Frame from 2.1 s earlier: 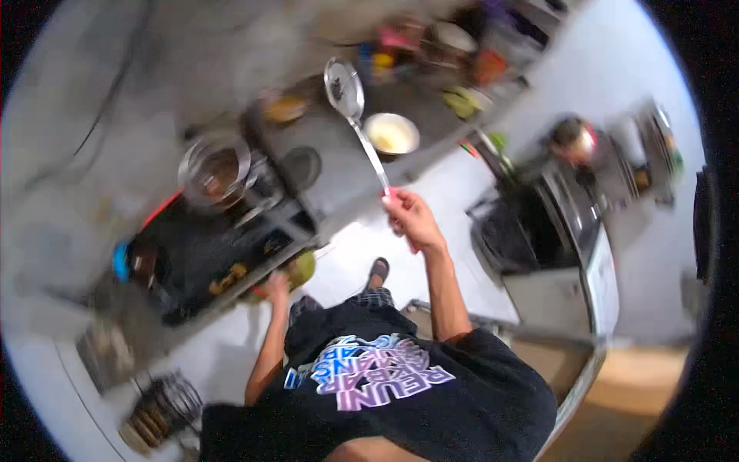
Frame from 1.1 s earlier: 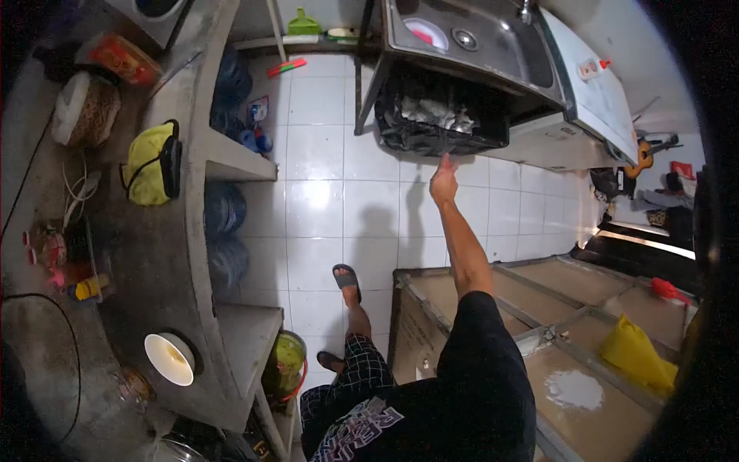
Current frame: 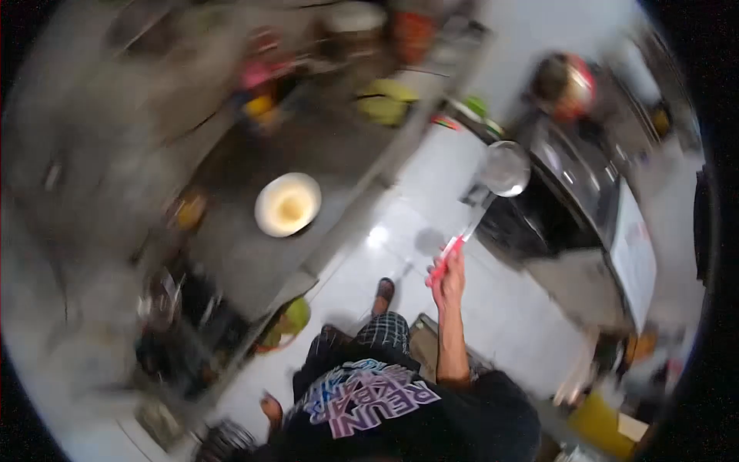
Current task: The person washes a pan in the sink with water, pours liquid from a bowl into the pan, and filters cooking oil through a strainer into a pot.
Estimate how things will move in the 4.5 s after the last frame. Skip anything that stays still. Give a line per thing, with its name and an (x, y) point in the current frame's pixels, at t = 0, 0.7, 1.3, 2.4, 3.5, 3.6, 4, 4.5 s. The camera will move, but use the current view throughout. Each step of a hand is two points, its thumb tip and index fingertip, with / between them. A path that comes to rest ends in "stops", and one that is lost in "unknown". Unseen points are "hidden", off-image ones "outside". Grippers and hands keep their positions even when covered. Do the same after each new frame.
fine mesh strainer with red handle: (490, 195) (110, 348) (114, 375) (134, 376) (161, 408) (160, 410) (159, 406) (152, 361)
large wire strainer with long steel handle: (162, 298) (162, 298) (147, 289) (190, 191) (171, 206) stops
steel pot of cooking oil: (169, 303) (169, 303) (169, 303) (169, 303) (161, 304) (160, 306) (154, 313) (174, 291)
left hand: (263, 386)/(264, 390) (162, 398)/(170, 384) (165, 399)/(175, 395) (177, 392)/(187, 386) (202, 415)/(207, 408) (200, 418)/(206, 410) (201, 423)/(208, 417) (187, 420)/(197, 420)
right hand: (455, 251)/(446, 245) (170, 379)/(171, 370) (187, 338)/(191, 325) (225, 173)/(220, 163) (162, 291)/(169, 291) (159, 293)/(166, 293) (157, 306)/(163, 307) (189, 295)/(198, 289)

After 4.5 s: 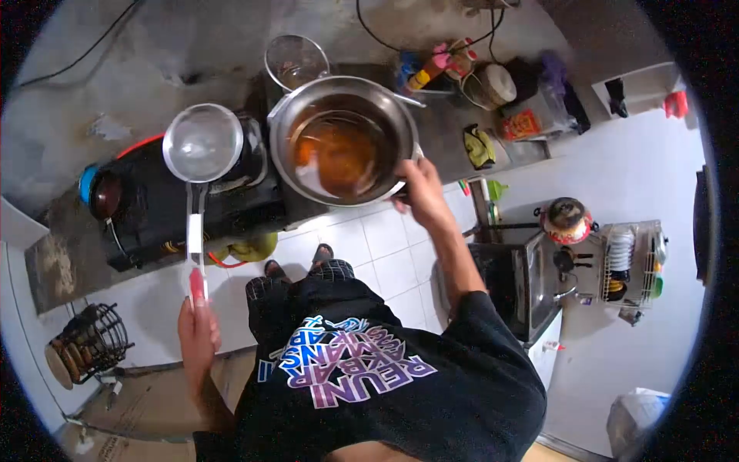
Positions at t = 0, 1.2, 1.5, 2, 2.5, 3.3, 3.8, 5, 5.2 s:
fine mesh strainer with red handle: (197, 191) (411, 179) (407, 185) stops
steel pot of cooking oil: (343, 142) (468, 151) (463, 150) (460, 145) stops
left hand: (196, 299)/(207, 305) (388, 232)/(386, 242) (387, 237)/(385, 246) (395, 235)/(392, 244) stops
right hand: (400, 163)/(397, 164) (495, 161)/(495, 167) (492, 157)/(492, 164) (488, 150)/(495, 152) (487, 146)/(494, 152) (491, 142)/(498, 146) (493, 142)/(499, 148) (491, 139)/(501, 143) (491, 140)/(500, 142)

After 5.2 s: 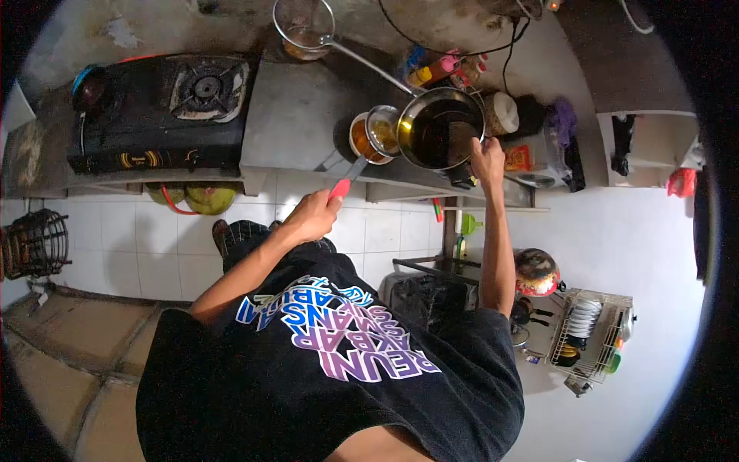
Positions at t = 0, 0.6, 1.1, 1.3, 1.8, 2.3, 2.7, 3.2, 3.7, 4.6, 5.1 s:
fine mesh strainer with red handle: (368, 152) (365, 150) (365, 148) (367, 148) (382, 141) (395, 132) (399, 118) (472, 100) outside (140, 8) (166, 38)
steel pot of cooking oil: (440, 129) (440, 126) (440, 125) (443, 128) (452, 145) (463, 153) (464, 151) (452, 137) (279, 45) (199, 63) (198, 64)
left hand: (340, 199)/(331, 209) (339, 196)/(330, 208) (341, 194)/(329, 206) (341, 195)/(330, 207) (344, 191)/(337, 203) (347, 180)/(345, 193) (345, 166)/(344, 181) (396, 150)/(393, 168) (219, 114)/(232, 137) (122, 99)/(129, 110) (151, 116)/(156, 127)
right hand: (475, 138)/(485, 147) (474, 135)/(484, 144) (475, 133)/(487, 140) (481, 137)/(487, 147) (485, 169)/(478, 174) (486, 183)/(473, 186) (480, 184)/(468, 183) (475, 166)/(462, 168) (320, 73)/(322, 82) (212, 80)/(212, 83) (210, 79)/(214, 84)

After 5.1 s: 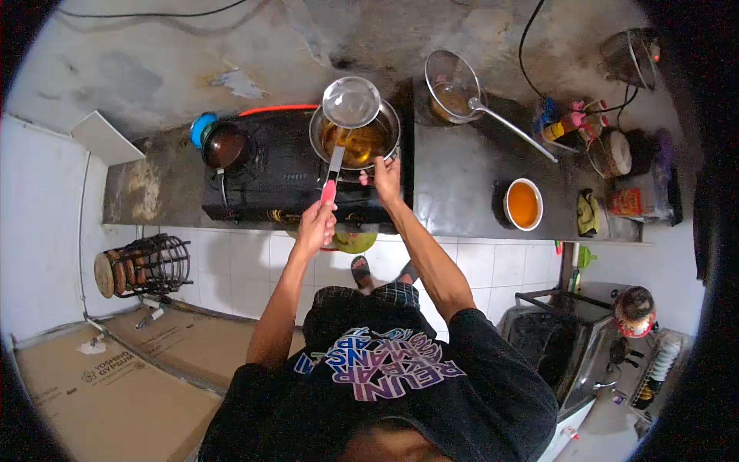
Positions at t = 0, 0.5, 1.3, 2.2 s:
fine mesh strainer with red handle: (342, 131) (362, 142) (504, 205) hidden
left hand: (329, 201)/(335, 210) (337, 207)/(343, 211) (541, 257)/(538, 250) (624, 313)/(625, 307)
right hand: (377, 156)/(380, 160) (408, 194)/(411, 197) (530, 324)/(529, 325) unknown

